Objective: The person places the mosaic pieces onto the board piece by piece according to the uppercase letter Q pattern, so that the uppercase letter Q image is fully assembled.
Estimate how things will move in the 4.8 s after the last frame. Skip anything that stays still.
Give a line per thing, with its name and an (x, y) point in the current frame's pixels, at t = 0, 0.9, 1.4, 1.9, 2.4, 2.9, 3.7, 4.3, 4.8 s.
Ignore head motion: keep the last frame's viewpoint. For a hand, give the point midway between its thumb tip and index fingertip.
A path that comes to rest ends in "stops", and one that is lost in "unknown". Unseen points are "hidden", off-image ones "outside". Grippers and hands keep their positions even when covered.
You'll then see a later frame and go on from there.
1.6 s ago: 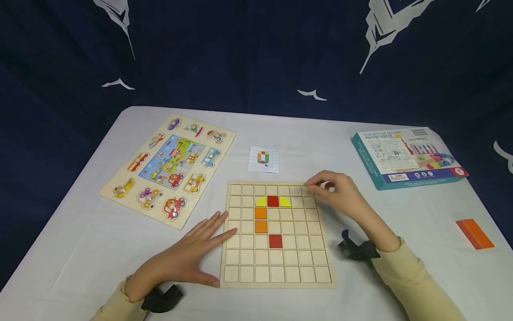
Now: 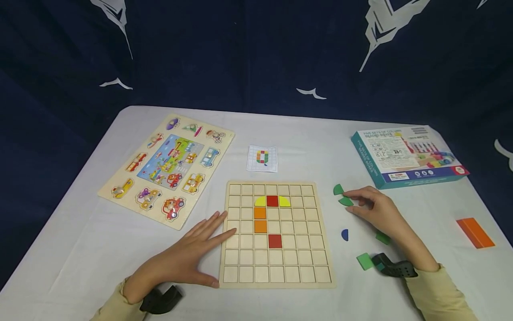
green quarter-circle tile: (346, 202) (345, 199) (321, 199) (272, 224) (263, 238) stops
right hand: (352, 203) (354, 201) (328, 204) (279, 227) (269, 242) (268, 245) (268, 244) (329, 190) (349, 185)

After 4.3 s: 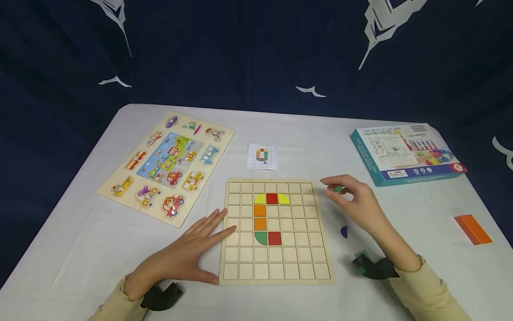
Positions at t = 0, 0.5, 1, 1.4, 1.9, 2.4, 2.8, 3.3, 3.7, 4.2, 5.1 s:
green quarter-circle tile: (338, 189) (338, 189) (338, 188) (338, 187) (334, 190) (308, 213) (305, 218) (307, 219) (308, 219) (296, 228) (288, 238)
right hand: (328, 187) (348, 183) (344, 188) (345, 187) (340, 191) (315, 213) (310, 215) (311, 215) (310, 217) (301, 225) (296, 238)

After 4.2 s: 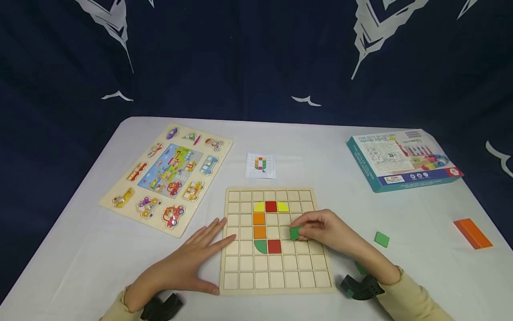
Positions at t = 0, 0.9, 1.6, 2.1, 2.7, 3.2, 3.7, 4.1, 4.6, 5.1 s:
green quarter-circle tile: (295, 234) (287, 245) stops
green square tile: (361, 268) (361, 268) (361, 268) (361, 268) (361, 268) (364, 265) (351, 244) (319, 216) (298, 216) (294, 223)
right hand: (299, 231) (295, 245) (301, 237) (354, 224) (371, 267) (367, 269) (354, 246) (323, 217) (301, 217) (295, 224)

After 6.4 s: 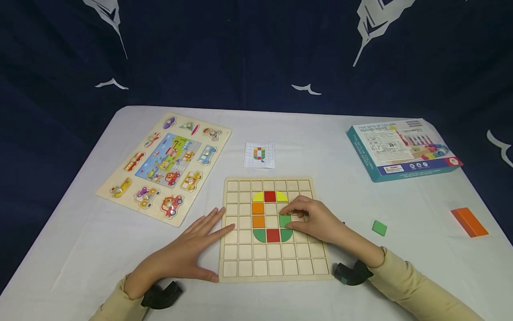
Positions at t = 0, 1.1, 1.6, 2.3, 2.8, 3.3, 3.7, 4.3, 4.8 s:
green square tile: (379, 228) (379, 228) (379, 227) (379, 226) (376, 222) (348, 200) (304, 195) (284, 206) (284, 207)
right hand: (289, 221) (383, 204) (381, 222) (379, 225) (376, 222) (348, 200) (304, 197) (284, 207) (283, 208)

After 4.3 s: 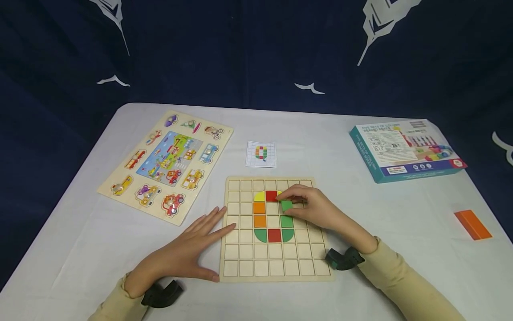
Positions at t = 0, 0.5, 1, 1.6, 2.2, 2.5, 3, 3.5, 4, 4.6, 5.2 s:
blue semicircle tile: (344, 229) (344, 229) (344, 229) (344, 229) (344, 229) (343, 228) (342, 226) (323, 222) (296, 239) (290, 249) (288, 250)
right hand: (286, 207) (285, 208) (286, 208) (339, 199) (351, 227) (347, 227) (347, 226) (326, 222) (299, 241) (291, 252) (290, 252)

